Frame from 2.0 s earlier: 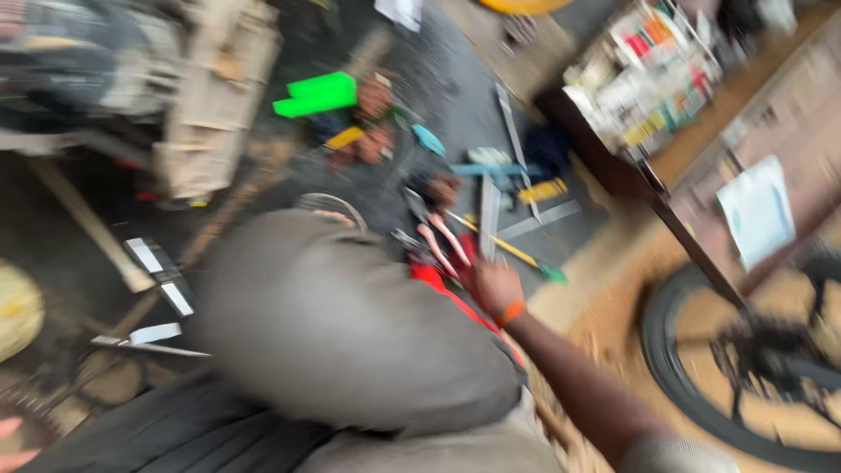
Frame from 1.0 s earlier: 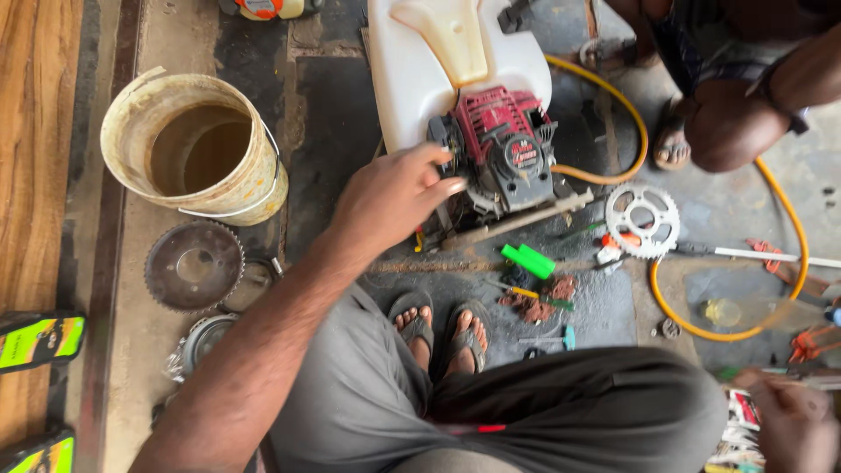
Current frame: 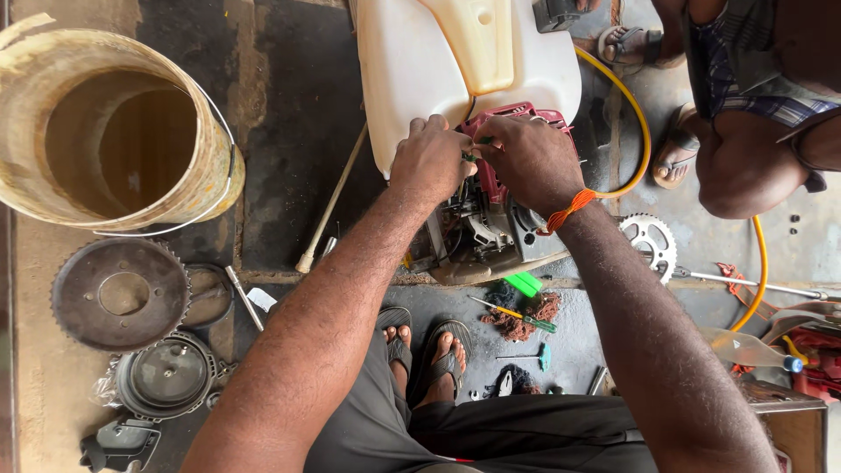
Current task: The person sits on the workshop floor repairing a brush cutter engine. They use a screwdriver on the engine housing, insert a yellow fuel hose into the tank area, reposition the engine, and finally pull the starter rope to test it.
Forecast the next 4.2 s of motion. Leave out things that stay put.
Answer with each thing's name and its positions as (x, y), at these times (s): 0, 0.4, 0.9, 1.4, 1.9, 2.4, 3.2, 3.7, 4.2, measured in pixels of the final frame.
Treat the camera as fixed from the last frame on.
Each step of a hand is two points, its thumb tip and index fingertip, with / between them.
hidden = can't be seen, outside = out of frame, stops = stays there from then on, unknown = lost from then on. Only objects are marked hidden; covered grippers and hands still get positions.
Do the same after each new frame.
small green-handled screwdriver: (470, 154) (466, 150) (465, 145) (462, 144) (457, 148) (456, 143) (447, 135) (463, 136) (470, 142)
left hand: (472, 175)/(470, 154) (469, 169)/(464, 155) (459, 166)/(456, 154) (470, 161)/(456, 146) (466, 159)/(459, 151) (459, 153)/(456, 143) (453, 146)/(448, 133) (467, 148)/(463, 134) (473, 149)/(471, 138)
right hand: (473, 150)/(483, 144) (466, 152)/(474, 145) (458, 148)/(470, 138) (484, 142)/(483, 133) (498, 317)/(481, 318) (501, 291)/(485, 282) (464, 253)/(454, 246) (464, 259)/(454, 252) (464, 260)/(455, 253)

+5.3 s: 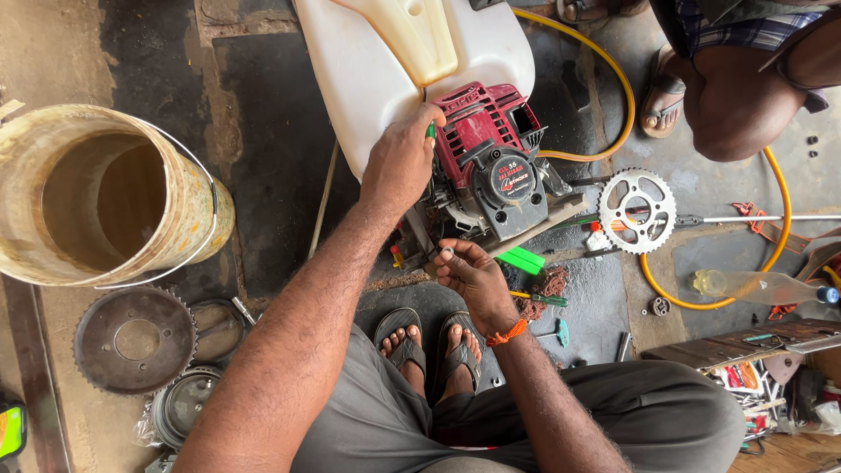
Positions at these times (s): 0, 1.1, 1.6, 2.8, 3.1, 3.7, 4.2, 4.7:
small green-handled screwdriver: (431, 131) (437, 135) hidden hidden hidden hidden (415, 135) (415, 138)
left hand: (429, 140)/(436, 122) (443, 140)/(442, 127) (439, 130)/(438, 124) (431, 130)/(429, 128) (431, 129)/(428, 129) (431, 128)/(431, 127) (422, 139)/(421, 135) (432, 142)/(431, 140)
right hand: (447, 252)/(443, 244) (445, 253)/(441, 245) (447, 250)/(443, 245) (443, 194)/(440, 195) stops

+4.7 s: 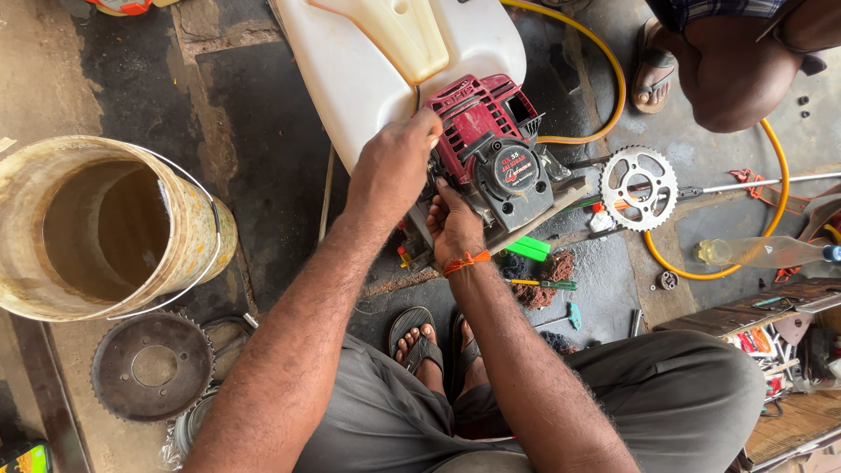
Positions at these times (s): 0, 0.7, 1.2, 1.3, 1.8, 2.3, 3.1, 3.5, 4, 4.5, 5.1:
left hand: (433, 137)/(431, 135) (421, 142)/(419, 138) (423, 144)/(421, 140) (423, 144)/(421, 141) (420, 147)/(419, 140) stops
right hand: (442, 182)/(442, 195) (444, 186)/(443, 193) (445, 186)/(443, 193) (445, 186)/(443, 193) (446, 186)/(445, 193) (447, 186)/(445, 193) (440, 176)/(443, 192) (441, 176)/(441, 187) stops

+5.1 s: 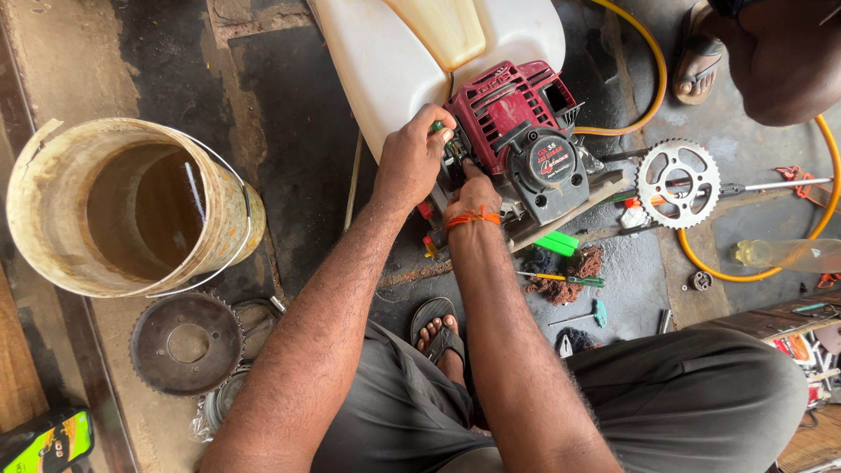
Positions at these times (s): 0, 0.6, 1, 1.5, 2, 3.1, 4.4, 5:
right hand: (468, 158)/(469, 169) (469, 160)/(466, 158) (467, 164)/(465, 162) (469, 178)/(468, 162) (459, 183)/(466, 164) (468, 177)/(468, 158) (469, 182)/(467, 159) (476, 176)/(469, 160)

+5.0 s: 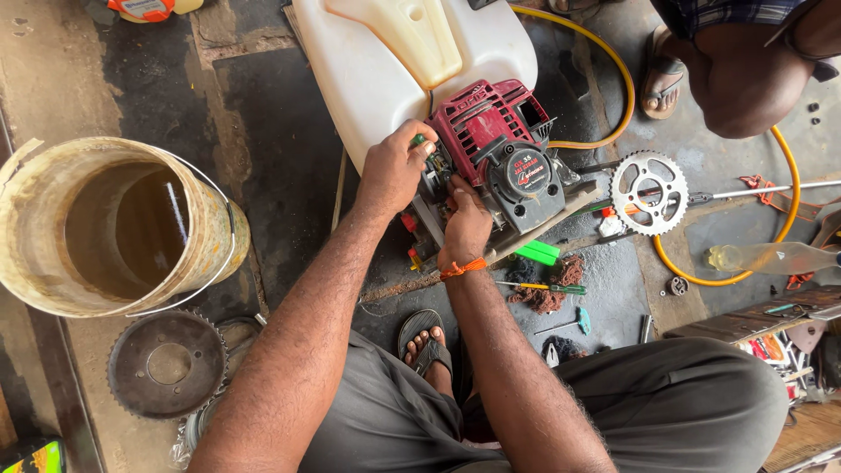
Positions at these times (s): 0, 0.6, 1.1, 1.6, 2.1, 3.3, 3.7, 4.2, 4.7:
right hand: (459, 191)/(452, 176) (448, 201)/(450, 178) (451, 197)/(448, 176) (443, 196)/(450, 173) (450, 199)/(448, 181) (452, 177)/(450, 179) (453, 175)/(451, 179) (450, 173)/(448, 180) (453, 160)/(450, 175)

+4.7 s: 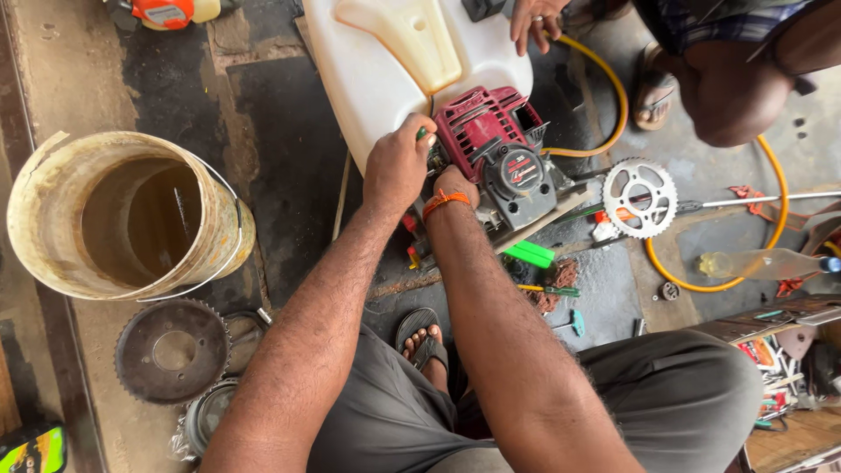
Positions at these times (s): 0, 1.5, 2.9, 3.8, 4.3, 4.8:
small green-handled screwdriver: (422, 134) (381, 285) stops
long yellow-shaft screwdriver with green handle: hidden hidden (607, 442) outside (588, 347) (553, 369)
left hand: (431, 137)/(427, 129) (374, 285)/(373, 284) unknown
right hand: (450, 160)/(446, 175) (491, 283)/(488, 269) (619, 440)/(618, 423) outside (647, 451)/(622, 432) (644, 405)/(639, 367)

